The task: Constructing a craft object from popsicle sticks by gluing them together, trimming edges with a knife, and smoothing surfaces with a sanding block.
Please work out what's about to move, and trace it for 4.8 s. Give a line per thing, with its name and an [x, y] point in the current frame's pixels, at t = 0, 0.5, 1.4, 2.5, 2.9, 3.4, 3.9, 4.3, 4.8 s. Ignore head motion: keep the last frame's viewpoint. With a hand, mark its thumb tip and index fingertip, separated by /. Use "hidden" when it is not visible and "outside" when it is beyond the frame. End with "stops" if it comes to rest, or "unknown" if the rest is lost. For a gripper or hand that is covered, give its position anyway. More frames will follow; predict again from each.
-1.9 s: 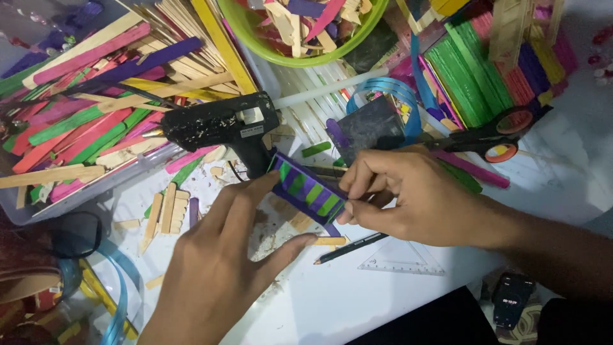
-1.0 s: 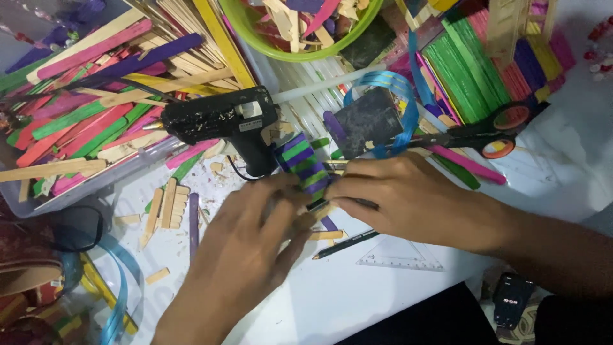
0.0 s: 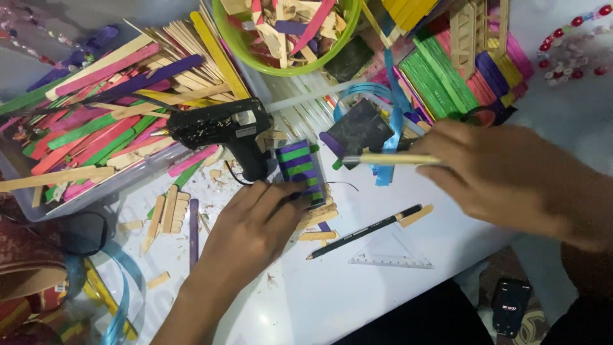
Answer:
yellow utility knife: [397, 159] [354, 205] [344, 208] [343, 210] [348, 209] [358, 207] [376, 203] [382, 211] [346, 207]
left hand: [307, 208]/[301, 203] [294, 214]/[297, 207] [277, 213]/[300, 196] [289, 211]/[307, 200] [291, 208]/[308, 201] [292, 208]/[308, 201] [290, 206]/[309, 202] [291, 208]/[309, 203] [280, 211]/[309, 201]
right hand: [424, 172]/[410, 158] [407, 208]/[359, 194] [377, 206]/[348, 201] [387, 205]/[349, 199] [397, 208]/[357, 198] [410, 207]/[368, 196] [428, 211]/[383, 192] [432, 219]/[389, 198] [395, 197]/[348, 196]

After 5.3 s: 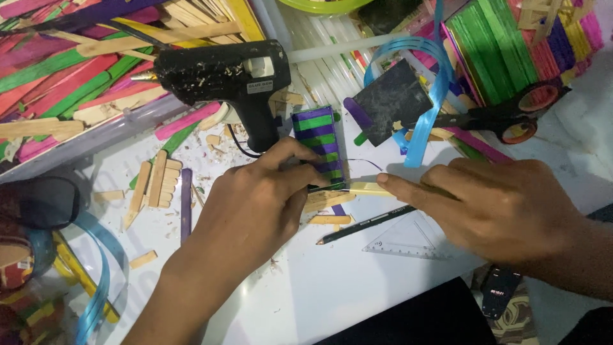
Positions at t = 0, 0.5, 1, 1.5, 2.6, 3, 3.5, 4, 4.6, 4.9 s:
yellow utility knife: [374, 189] [390, 184] [402, 183] [365, 190] [364, 189] [377, 187] [391, 184] [406, 180] [390, 188] [426, 112]
left hand: [304, 187]/[324, 180] [304, 188]/[324, 181] [301, 187]/[323, 182] [300, 188]/[326, 180] [302, 186]/[326, 180] [306, 184]/[325, 180] [301, 185]/[323, 182] [303, 186]/[323, 185] [295, 190]/[320, 177] [309, 192]/[310, 188]
right hand: [440, 184]/[383, 177] [446, 191]/[397, 173] [464, 190]/[412, 174] [423, 182]/[373, 181] [420, 187]/[374, 179] [438, 196]/[392, 173] [453, 190]/[402, 173] [468, 183]/[413, 163] [440, 186]/[397, 173] [448, 145]/[432, 105]

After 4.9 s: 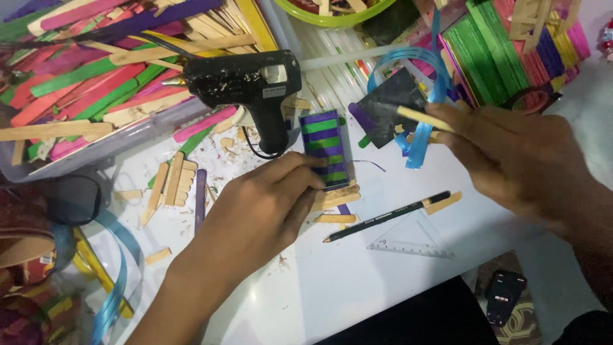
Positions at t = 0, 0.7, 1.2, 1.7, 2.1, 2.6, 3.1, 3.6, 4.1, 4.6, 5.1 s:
purple and green striped popsicle-stick box: [325, 149] [311, 168] [326, 198] [333, 213] [322, 218] [326, 205] [317, 199] [304, 211] [308, 206] [304, 210] [310, 201]
yellow utility knife: [424, 118] [335, 117] stops
dark gray sanding block: [391, 105] [391, 105] [391, 105] [391, 105] [391, 105] [389, 117] [420, 99] [317, 174] [320, 171] [322, 178] [325, 170]
left hand: [317, 191]/[318, 187] [348, 228]/[328, 217] [365, 246]/[334, 214] [348, 254]/[337, 177] [303, 203]/[327, 187] [312, 201]/[350, 171] [330, 184]/[336, 180] [307, 188]/[332, 172] [303, 180]/[336, 151] [304, 180]/[335, 165] [306, 185]/[333, 172]
right hand: [446, 148]/[430, 111] [363, 202]/[370, 204] [380, 224]/[382, 222] [393, 146]/[376, 127] [395, 107]/[377, 83] [391, 137]/[395, 75] [449, 107]/[435, 76] [344, 188]/[315, 176] [350, 185]/[318, 174] [356, 194]/[324, 178] [351, 185]/[338, 166]

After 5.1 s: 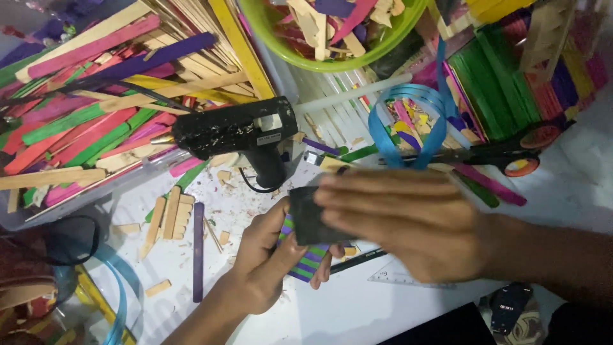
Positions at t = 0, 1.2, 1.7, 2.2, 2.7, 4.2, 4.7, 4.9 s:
purple and green striped popsicle-stick box: [305, 251] [301, 250] [308, 254] [277, 233] [289, 275] [295, 269] [297, 258] [306, 264]
dark gray sanding block: [320, 215] [326, 213] [310, 216] [368, 173] [298, 235] [311, 219] [340, 159] [316, 214]
left hand: [299, 239]/[329, 215] [300, 232]/[321, 216] [305, 236]/[331, 221] [271, 216]/[286, 217] [263, 231]/[281, 197] [303, 222]/[320, 261] [295, 219]/[309, 218] [302, 231]/[319, 178]
right hand: [347, 232]/[333, 218] [352, 242]/[321, 215] [342, 246]/[313, 219] [401, 196]/[375, 165] [323, 244]/[292, 241] [338, 233]/[306, 226] [371, 175]/[343, 157] [327, 250]/[312, 216]

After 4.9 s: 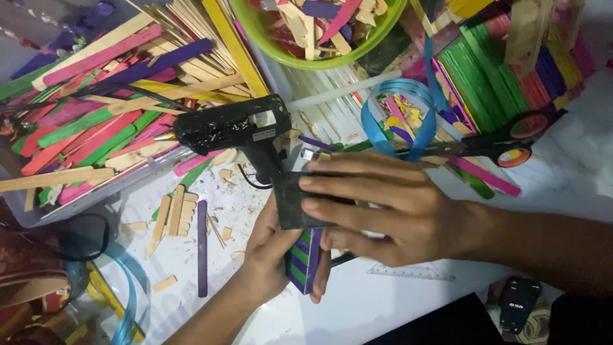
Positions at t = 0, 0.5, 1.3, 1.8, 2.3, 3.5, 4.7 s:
purple and green striped popsicle-stick box: [304, 254] [308, 265] [313, 269] [315, 270] [316, 273] [321, 258] [336, 253]
dark gray sanding block: [307, 200] [316, 216] [326, 218] [332, 218] [330, 224] [331, 203] [337, 182]
left hand: [298, 221]/[316, 172] [309, 219]/[323, 211] [309, 231]/[333, 213] [321, 231]/[337, 218] [326, 234]/[336, 224] [318, 229]/[324, 222] [330, 233]/[337, 210]
right hand: [322, 239]/[307, 206] [332, 247]/[319, 226] [337, 238]/[324, 217] [343, 231]/[328, 217] [344, 243]/[327, 226] [345, 219]/[340, 210] [351, 207]/[354, 206]

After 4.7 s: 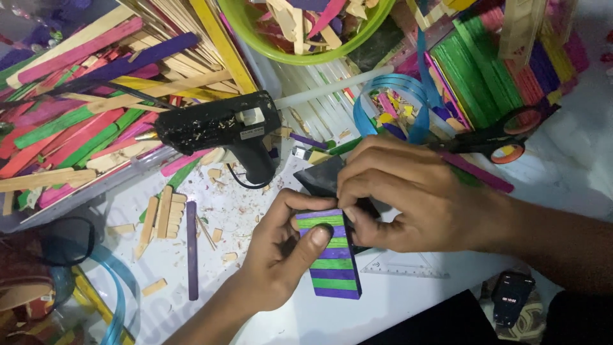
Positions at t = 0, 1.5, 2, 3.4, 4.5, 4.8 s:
purple and green striped popsicle-stick box: [329, 254] [348, 265] [296, 261] [307, 243] [276, 243] [276, 243]
yellow utility knife: [319, 156] [431, 175] [369, 142] [352, 175] [339, 209] [341, 209]
dark gray sanding block: [329, 182] [308, 155] stops
left hand: [322, 234]/[329, 210] [330, 251]/[325, 229] [287, 206]/[308, 215] [299, 222]/[319, 184] [256, 208]/[282, 232] [258, 211]/[281, 233]
right hand: [343, 208]/[346, 206] [455, 188]/[435, 178] [394, 148]/[384, 178] [341, 211]/[339, 206] [367, 212]/[328, 215] [366, 211]/[328, 217]

